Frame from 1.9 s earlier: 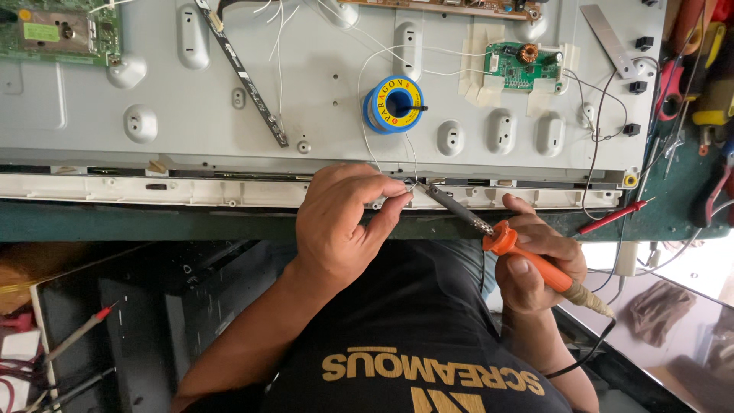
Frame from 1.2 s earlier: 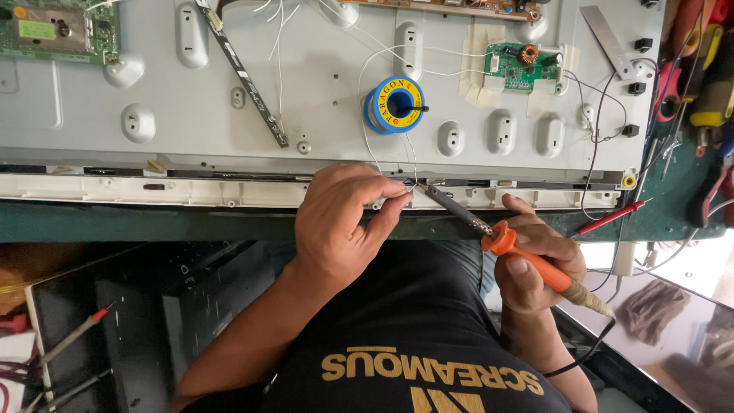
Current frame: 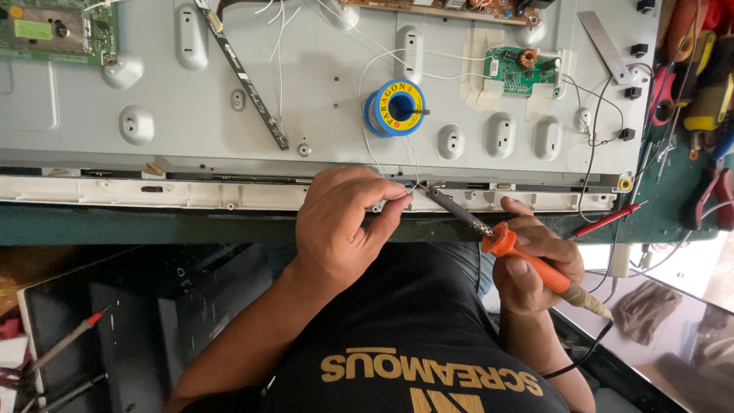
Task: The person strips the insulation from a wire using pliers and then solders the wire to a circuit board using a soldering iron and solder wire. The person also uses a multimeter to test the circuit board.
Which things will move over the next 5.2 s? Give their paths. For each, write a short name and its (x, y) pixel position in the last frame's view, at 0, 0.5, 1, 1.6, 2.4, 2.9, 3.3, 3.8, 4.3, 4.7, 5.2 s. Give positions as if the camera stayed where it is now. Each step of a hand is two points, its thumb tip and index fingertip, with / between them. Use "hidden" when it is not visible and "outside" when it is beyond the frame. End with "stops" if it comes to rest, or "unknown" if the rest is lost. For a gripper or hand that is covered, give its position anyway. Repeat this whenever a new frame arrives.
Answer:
orange-handled soldering iron: (509, 245) (509, 245) (509, 245) (535, 253) outside (682, 80) (676, 78) (657, 77) (655, 75) (647, 75) (645, 74)
short white wire: (411, 189) (411, 188) (411, 188) (413, 188) (501, 79) (555, 12) (542, 16) (534, 19) stops
left hand: (406, 192)/(399, 188) (405, 190)/(401, 186) (406, 188)/(401, 185) (408, 191)/(401, 188) (549, 23)/outside (524, 24)/(548, 4) (511, 26)/(528, 16) (504, 30)/(521, 20) (514, 25)/outside stops
right hand: (513, 261)/(522, 250) (513, 261)/(523, 250) (512, 260)/(520, 249) (554, 281)/(555, 263) outside (703, 80)/(690, 66) (692, 79)/(684, 69) (672, 74)/(665, 67) (667, 76)/(661, 67) (659, 74)/(653, 66) (654, 73)/(652, 65)

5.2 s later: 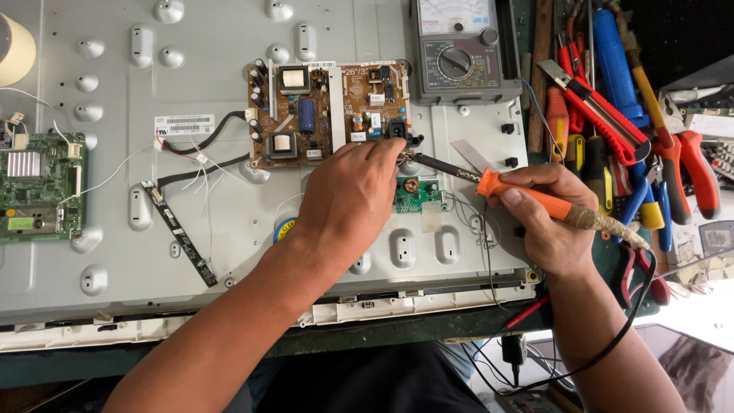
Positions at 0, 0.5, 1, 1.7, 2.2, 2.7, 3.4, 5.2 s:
orange-handled soldering iron: (503, 188) (504, 187) (503, 188) (504, 188) (503, 188) (503, 188) (502, 189) outside
right hand: (508, 188)/(508, 180) (506, 188)/(506, 180) (509, 187)/(508, 179) (509, 187)/(508, 179) (507, 188)/(506, 180) (506, 189)/(507, 180) (503, 191)/(506, 179) outside

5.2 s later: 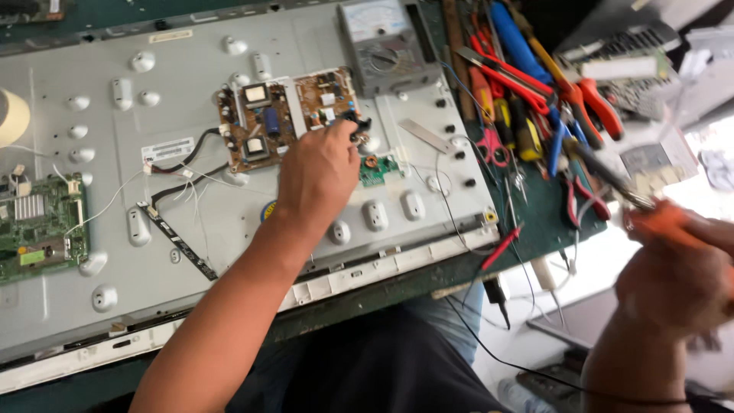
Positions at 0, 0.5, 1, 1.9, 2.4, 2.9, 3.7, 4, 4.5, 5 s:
orange-handled soldering iron: (659, 221) hidden hidden (515, 332) (475, 394) outside (501, 396) (539, 328) (538, 230) (536, 229)
left hand: (344, 148)/(351, 132) (349, 149)/(350, 139) (347, 143)/(345, 127) (347, 233)/(324, 252) (356, 401)/(358, 385) (336, 400)/(337, 388) (342, 392)/(314, 405) (295, 316)/(262, 334) (296, 159)/(308, 172) (325, 150)/(342, 156)

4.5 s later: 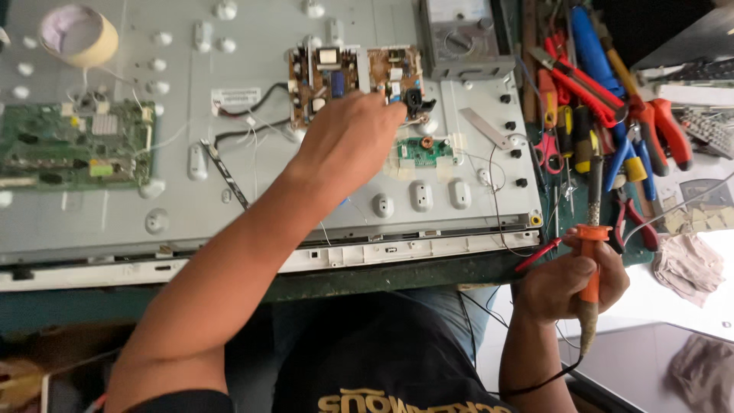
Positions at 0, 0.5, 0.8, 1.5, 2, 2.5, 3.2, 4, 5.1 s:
orange-handled soldering iron: (592, 237) (590, 237) (590, 233) (597, 251) (513, 219) (452, 184) (433, 186) stops
blue and yellow solder spool: (344, 201) (344, 201) (344, 201) (344, 201) (304, 127) (327, 114) (334, 123) stops
short white wire: hidden (417, 125) (412, 122) (402, 124) stops
left hand: (362, 124)/(372, 139) (390, 121)/(404, 131) (389, 132)/(402, 134) (320, 187)/(346, 156) (329, 125)/(323, 115) (353, 128)/(332, 94) (350, 134)/(342, 109) stops
right hand: (591, 261)/(600, 251) (592, 259)/(600, 250) (589, 257)/(598, 247) (599, 274)/(610, 266) (518, 233)/(531, 220) (451, 191)/(468, 179) (426, 195)/(434, 184) (425, 194)/(433, 183) (421, 192)/(430, 183)

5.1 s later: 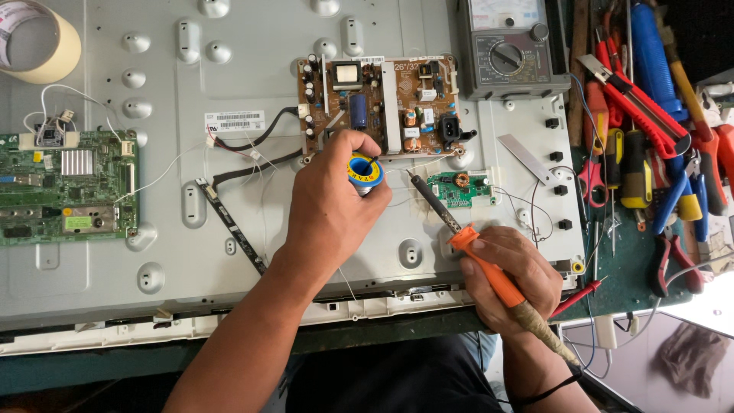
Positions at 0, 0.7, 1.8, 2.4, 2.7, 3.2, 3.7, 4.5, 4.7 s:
orange-handled soldering iron: (471, 248) (471, 247) (472, 247) (480, 250) (476, 249) (472, 248) (472, 248) (503, 260) (589, 293)
blue and yellow solder spool: (364, 174) (368, 176) (368, 175) (368, 176) (370, 176) (373, 178) (374, 178) (359, 171) (331, 174)
left hand: (376, 178)/(372, 152) (380, 181)/(377, 156) (380, 179)/(376, 154) (379, 179)/(376, 154) (381, 181)/(379, 154) (383, 183)/(381, 157) (383, 185)/(382, 157) (373, 174)/(367, 145) (357, 168)/(339, 146)
right hand: (462, 256)/(474, 248) (463, 255)/(473, 246) (463, 255)/(473, 246) (471, 258)/(482, 249) (468, 257)/(479, 248) (463, 256)/(474, 247) (463, 256)/(474, 247) (498, 271)/(511, 259) (604, 313)/(628, 334)

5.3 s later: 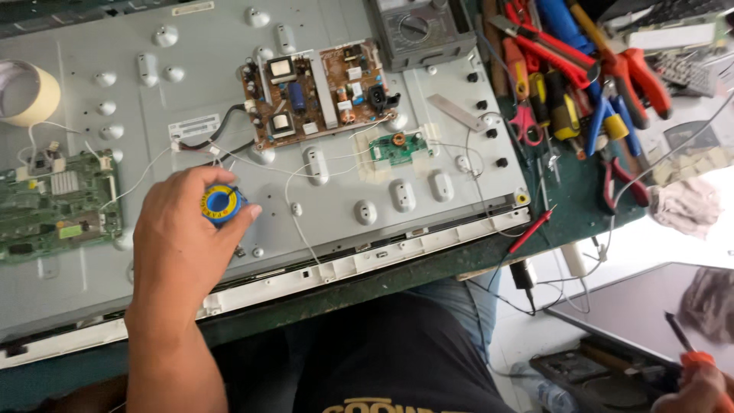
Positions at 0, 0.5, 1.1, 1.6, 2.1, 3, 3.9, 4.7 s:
orange-handled soldering iron: (697, 367) (701, 283) (662, 277) (654, 267) (617, 249) (488, 204) (440, 181) (437, 167)
left hand: (256, 208)/(230, 178) (330, 132)/(341, 136) (359, 135)/(376, 141) (356, 133)/(371, 138) (358, 137)/(360, 138) (359, 142)/(365, 139) (361, 144)/(359, 131) (359, 141)/(357, 129)
right hand: (693, 358)/(681, 354) (708, 314)/(695, 300) (677, 299)/(669, 282) (668, 290)/(668, 275) (636, 263)/(638, 254) (494, 211)/(496, 203) (436, 185)/(442, 179) (443, 163)/(448, 162)

